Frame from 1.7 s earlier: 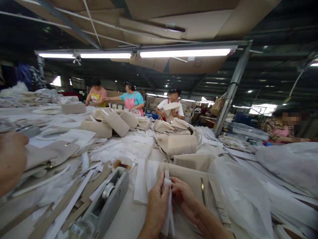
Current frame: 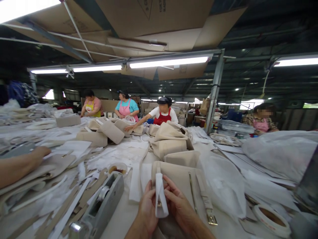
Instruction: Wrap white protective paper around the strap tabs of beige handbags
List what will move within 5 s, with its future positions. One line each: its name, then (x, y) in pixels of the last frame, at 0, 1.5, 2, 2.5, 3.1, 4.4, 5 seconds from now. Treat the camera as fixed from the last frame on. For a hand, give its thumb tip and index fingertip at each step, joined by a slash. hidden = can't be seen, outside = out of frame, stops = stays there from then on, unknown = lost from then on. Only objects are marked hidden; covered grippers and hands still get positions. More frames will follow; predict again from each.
left hand: (160, 189)/(152, 181) (162, 179)/(162, 187) (163, 175)/(161, 184) (162, 195)/(163, 202) (164, 197)/(165, 203) (162, 196)/(164, 200) (161, 195)/(160, 202)
right hand: (164, 191)/(162, 177) (164, 199)/(159, 185) (164, 199)/(159, 187) (164, 200)/(166, 201) (161, 204)/(161, 208) (158, 211)/(157, 207) (158, 210)/(157, 206)

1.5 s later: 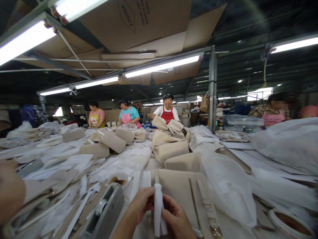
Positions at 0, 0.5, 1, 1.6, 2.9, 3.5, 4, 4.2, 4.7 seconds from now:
white protective paper sheet: (158, 210) (158, 211) (159, 210) (157, 210) (155, 209) (155, 205) (155, 207) (154, 211) (153, 215)
left hand: (158, 187)/(159, 196) (159, 183)/(159, 192) (157, 206)/(161, 213) (160, 207)/(163, 214) (158, 207)/(162, 211) (158, 205)/(159, 213) (157, 204)/(158, 215) (157, 207)/(159, 216) (156, 215)/(161, 219)
right hand: (161, 209)/(157, 194) (160, 210)/(158, 197) (160, 211)/(164, 212) (158, 216)/(159, 220) (157, 224)/(156, 219) (156, 223)/(156, 218) (153, 196)/(159, 213) (151, 200)/(155, 211) (153, 220)/(153, 218)

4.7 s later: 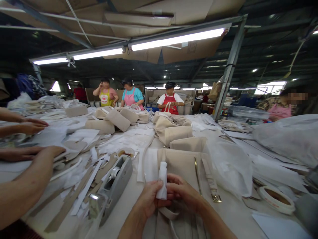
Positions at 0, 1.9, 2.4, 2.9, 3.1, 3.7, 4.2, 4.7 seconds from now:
piece of clear tape: hidden hidden outside (215, 219) (166, 194) (165, 187) (166, 189) (164, 185)
right hand: (163, 184)/(161, 183) outside outside (223, 233)/outside (166, 195)/(170, 199) (169, 188)/(171, 194) (169, 190)/(168, 188) (166, 186)/(168, 187)

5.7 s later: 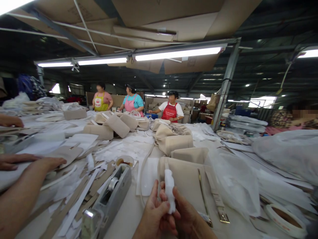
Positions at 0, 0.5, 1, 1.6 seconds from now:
white protective paper sheet: (169, 190) (170, 191) (164, 187) (164, 187)
beige strap tab with gold buckle: (218, 199) (218, 199) (218, 199) (210, 195)
left hand: (169, 199)/(156, 185) (172, 200)/(156, 183) (160, 178)/(155, 169) (218, 194)/(212, 195)
right hand: (174, 187)/(162, 198) (163, 193)/(160, 182) (219, 201)/(220, 190) (229, 216)/(219, 207)

